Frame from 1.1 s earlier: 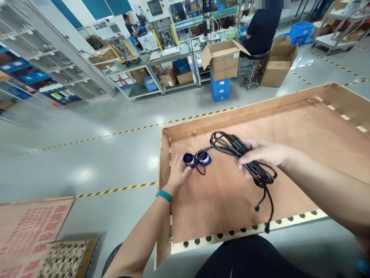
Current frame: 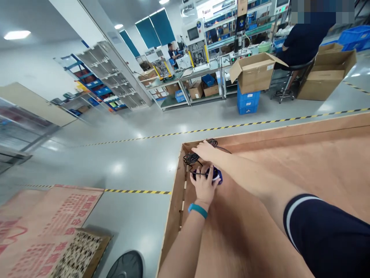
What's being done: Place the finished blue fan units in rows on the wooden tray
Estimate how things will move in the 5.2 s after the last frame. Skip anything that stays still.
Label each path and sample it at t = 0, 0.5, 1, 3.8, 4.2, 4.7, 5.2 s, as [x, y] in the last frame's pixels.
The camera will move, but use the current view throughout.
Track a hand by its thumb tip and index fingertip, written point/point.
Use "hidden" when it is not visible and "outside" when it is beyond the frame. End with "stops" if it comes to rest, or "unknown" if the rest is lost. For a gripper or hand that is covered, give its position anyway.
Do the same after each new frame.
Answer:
pair of blue fan units with black cables: [208, 176] [200, 164] [198, 161] hidden hidden [198, 162] [198, 162]
left hand: [219, 178]/[213, 166] [204, 170]/[202, 157] [195, 165]/[191, 150] unknown
right hand: [199, 151]/[196, 151] [230, 156]/[227, 154] [202, 169]/[199, 155] unknown

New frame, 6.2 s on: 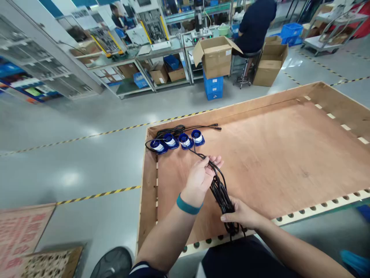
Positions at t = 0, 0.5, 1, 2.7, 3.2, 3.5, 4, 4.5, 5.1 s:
left hand: [208, 157]/[209, 158] [209, 162]/[204, 147] [200, 142]/[195, 132] unknown
right hand: [225, 224]/[220, 210] [214, 122]/[221, 126] [185, 130]/[181, 129] outside outside outside unknown

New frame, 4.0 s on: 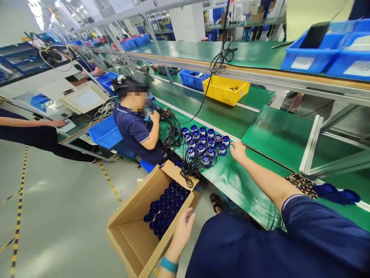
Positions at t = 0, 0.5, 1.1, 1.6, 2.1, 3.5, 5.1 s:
pair of blue fan units with black cables: hidden [221, 142] [223, 144] [230, 147] [236, 158] [207, 183] hidden
left hand: [195, 213]/[193, 210] [188, 161]/[182, 160] [197, 167]/[192, 163] [207, 175]/[203, 175] [201, 172]/[198, 174] outside unknown
right hand: [231, 147]/[230, 145] [220, 139]/[222, 141] [221, 140]/[225, 144] [231, 154]/[229, 148] [238, 160]/[236, 153] [217, 180]/[220, 175] unknown

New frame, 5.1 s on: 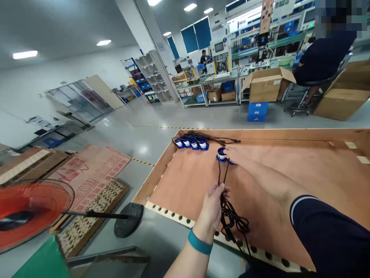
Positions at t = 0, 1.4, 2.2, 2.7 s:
pair of blue fan units with black cables: [224, 156] [207, 144] [217, 147] [217, 149]
left hand: [226, 184]/[224, 188] [208, 147]/[210, 150] [226, 149]/[221, 141] [222, 152]/[221, 142]
right hand: [223, 157]/[224, 155] [214, 192]/[219, 191] [217, 134]/[215, 132] [221, 141]/[222, 140]

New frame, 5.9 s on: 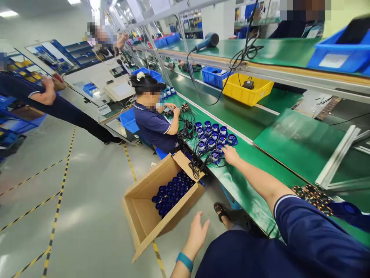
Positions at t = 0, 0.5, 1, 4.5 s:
left hand: [208, 220]/[204, 212] [210, 170]/[205, 162] [213, 175]/[212, 172] unknown
right hand: [226, 155]/[222, 149] [224, 156]/[226, 157] [225, 153]/[226, 153] unknown

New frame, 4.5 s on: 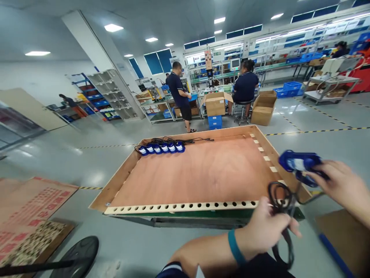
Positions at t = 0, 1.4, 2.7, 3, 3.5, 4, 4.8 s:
pair of blue fan units with black cables: [302, 165] [192, 148] [192, 146] [193, 145] [193, 145] [191, 148] [189, 149]
left hand: [298, 221]/[286, 209] [195, 188]/[194, 185] [193, 154]/[189, 144] [190, 151]/[191, 147] [195, 153]/[189, 142] [199, 151]/[198, 144] [187, 150]/[188, 144]
right hand: [291, 169]/[295, 167] [201, 196]/[200, 196] [200, 180]/[200, 178] [208, 139]/[210, 140] [210, 126]/[213, 128] [195, 136]/[194, 137] [194, 150]/[193, 143]

